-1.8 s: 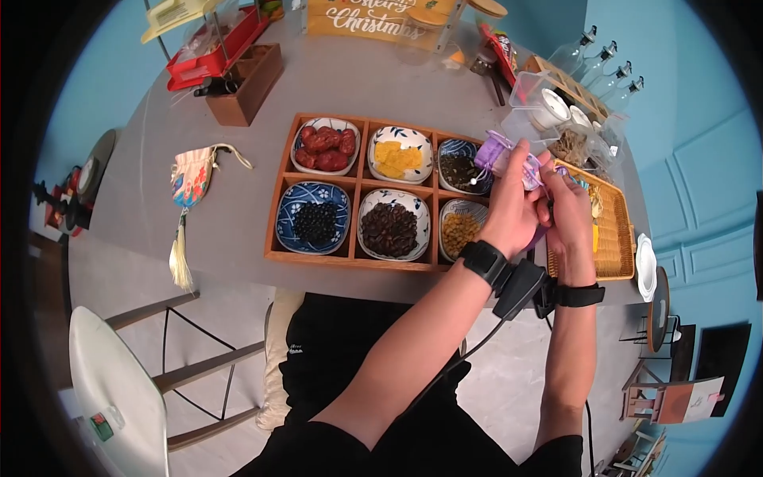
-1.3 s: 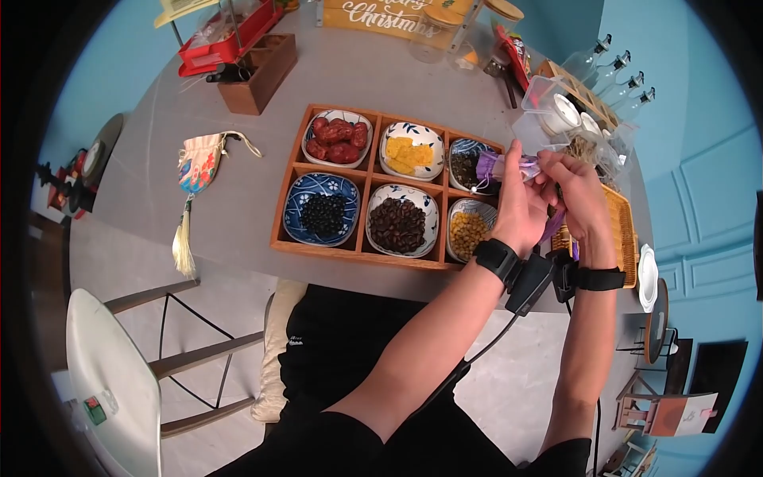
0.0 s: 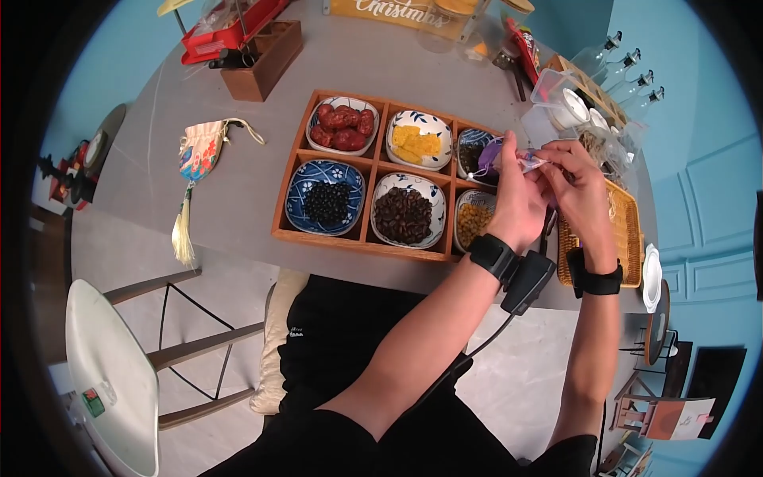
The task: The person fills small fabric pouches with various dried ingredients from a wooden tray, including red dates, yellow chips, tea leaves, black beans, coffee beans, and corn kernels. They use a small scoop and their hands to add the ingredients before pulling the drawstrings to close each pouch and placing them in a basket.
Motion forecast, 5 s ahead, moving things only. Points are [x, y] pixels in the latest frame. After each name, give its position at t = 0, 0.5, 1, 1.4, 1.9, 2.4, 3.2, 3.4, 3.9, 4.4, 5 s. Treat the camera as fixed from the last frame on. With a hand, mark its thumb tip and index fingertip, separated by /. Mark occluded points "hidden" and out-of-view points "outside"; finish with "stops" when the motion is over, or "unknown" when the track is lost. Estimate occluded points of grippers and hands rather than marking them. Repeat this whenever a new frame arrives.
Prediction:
purple floral drawstring pouch: [501, 159] [530, 147] [511, 149] [507, 146] stops
left hand: [506, 132]/[538, 151] [526, 174]/[525, 166] [507, 126]/[503, 119] [499, 120]/[494, 119] [499, 120]/[496, 114] [497, 121]/[490, 109] [501, 143]/[491, 132] [494, 139]/[485, 132] [497, 132]/[486, 125] [508, 155]/[495, 133] [494, 136]/[501, 135]
right hand: [549, 167]/[540, 151] [545, 145]/[536, 130] [541, 140]/[535, 119] [539, 155]/[535, 150] [529, 147]/[524, 151] [527, 146]/[522, 148] [525, 142]/[518, 143] [528, 141]/[519, 140] [522, 160]/[519, 153] [518, 150]/[517, 147] [523, 147]/[520, 141]

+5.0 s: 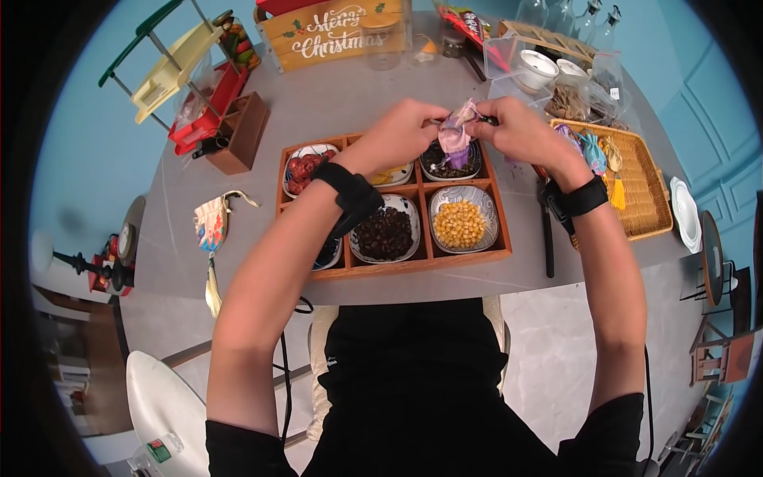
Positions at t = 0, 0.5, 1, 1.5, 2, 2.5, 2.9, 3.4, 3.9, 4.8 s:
left hand: [441, 130]/[452, 125] [434, 123]/[432, 126] [435, 127]/[436, 123] [440, 119]/[439, 116] [437, 117]/[437, 112] [437, 125]/[432, 122] [434, 119]/[441, 114] [438, 126]/[441, 112] [437, 127]/[439, 124] [428, 122]/[429, 122]
right hand: [471, 129]/[470, 124] [482, 127]/[489, 123] [479, 131]/[477, 128] [472, 132]/[476, 136] [479, 128]/[483, 122] [475, 124]/[482, 128] [469, 133]/[479, 137] [479, 129]/[485, 133] [472, 132]/[477, 134] [484, 130]/[488, 134]

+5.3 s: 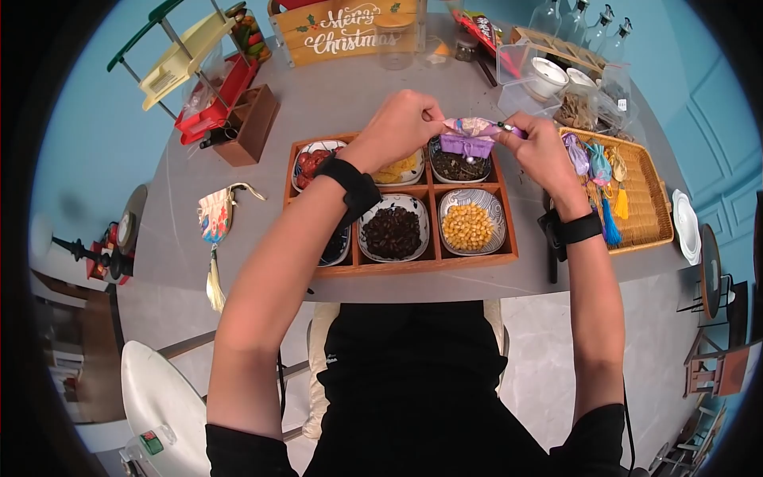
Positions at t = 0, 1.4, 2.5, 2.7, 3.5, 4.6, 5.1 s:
purple floral drawstring pouch: [470, 134] [476, 130] [500, 121] [542, 102] [565, 123] [557, 142] [547, 119]
left hand: [443, 125]/[437, 125] [447, 118]/[445, 120] [478, 124]/[477, 114] [512, 122]/[504, 75] [554, 114]/[547, 113] [565, 123]/[558, 121] [557, 110]/[555, 109]
right hand: [494, 134]/[499, 135] [502, 133]/[506, 131] [516, 123]/[517, 127] [560, 110]/[557, 123] [590, 137]/[586, 119] [580, 147]/[577, 155] [566, 139]/[562, 135]

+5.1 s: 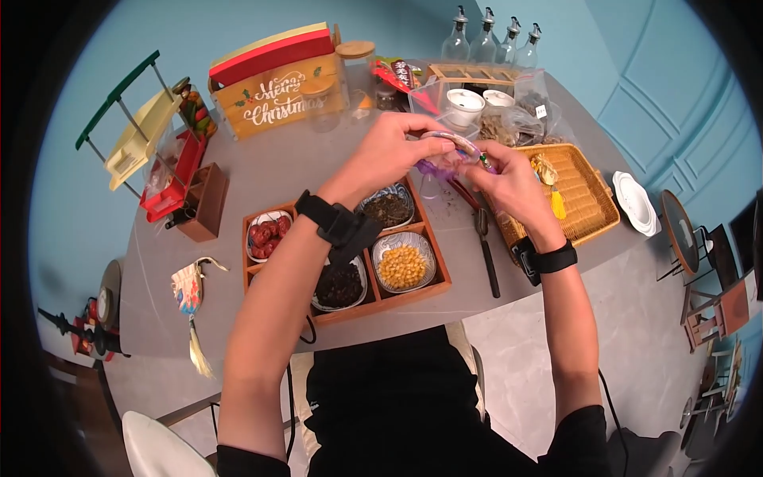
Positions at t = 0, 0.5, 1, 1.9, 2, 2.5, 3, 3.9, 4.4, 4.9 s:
purple floral drawstring pouch: [446, 156] [340, 150] [127, 255] [182, 289] stops
gold drawstring pouch with yellow tassel: [544, 169] [544, 169] [544, 169] [544, 169] [544, 169] [544, 169] [563, 163] [364, 330] [361, 358] [387, 295]
left hand: [449, 147]/[451, 145] [329, 125]/[360, 141] [120, 244]/[124, 225] [174, 279]/[165, 263] [158, 267]/[151, 261] [147, 284]/[148, 294] [150, 289]/[156, 297] [369, 347]/[363, 321] [370, 363]/[371, 341] [401, 326]/[380, 310]
right hand: [467, 169]/[464, 166] [389, 164]/[359, 132] [313, 239]/[285, 194] [518, 180]/[514, 166] [535, 178]/[532, 174] [564, 189]/[566, 174] [562, 174]/[569, 174] [397, 323]/[399, 296] [394, 368]/[388, 351] [409, 326]/[412, 316]

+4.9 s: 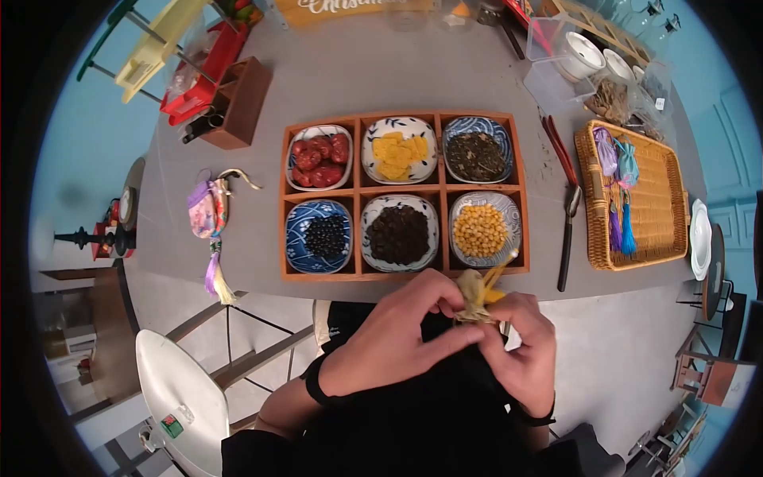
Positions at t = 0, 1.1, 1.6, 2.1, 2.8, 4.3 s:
gold drawstring pouch with yellow tassel: [473, 298] [488, 280] [462, 314] [478, 275] [482, 255] [475, 247]
left hand: [476, 335]/[456, 306] [482, 323]/[481, 309] [467, 349]/[482, 283] [503, 313]/[504, 317] [492, 249]/[516, 276] [454, 238]/[494, 290]
right hand: [480, 326]/[490, 320] [477, 328]/[495, 296] [504, 330]/[530, 267] [500, 279]/[506, 255] [503, 257]/[508, 245] [506, 229]/[502, 232]

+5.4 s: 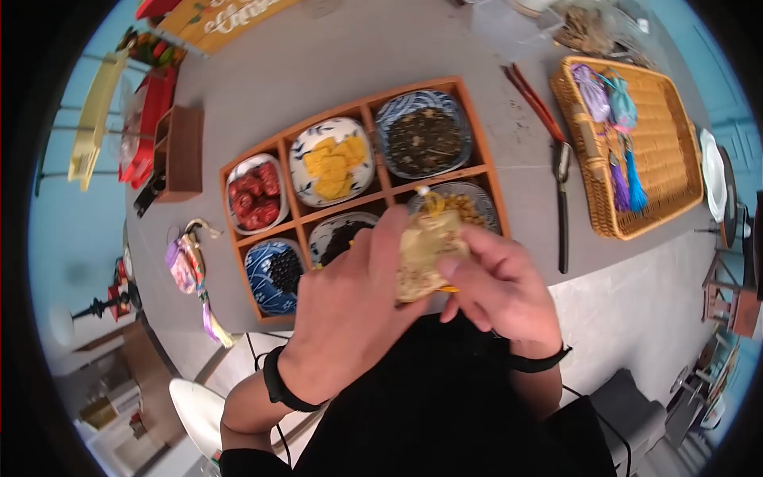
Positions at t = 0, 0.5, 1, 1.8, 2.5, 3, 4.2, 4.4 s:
gold drawstring pouch with yellow tassel: [427, 254] [434, 248] [419, 241] [401, 238] [289, 284] [267, 338] [178, 257] [179, 251]
left hand: [418, 295]/[395, 209] [399, 278]/[396, 223] [398, 271]/[391, 207] [376, 276]/[360, 209] [315, 374]/[264, 238] [314, 310]/[256, 271] [197, 272]/[178, 267] [190, 266]/[180, 260]
right hand: [446, 255]/[426, 236] [456, 266]/[430, 237] [496, 283]/[472, 261] [491, 277]/[497, 240] [310, 322]/[312, 259] [290, 381]/[237, 326] [651, 225]/[643, 205] [678, 187]/[681, 161]

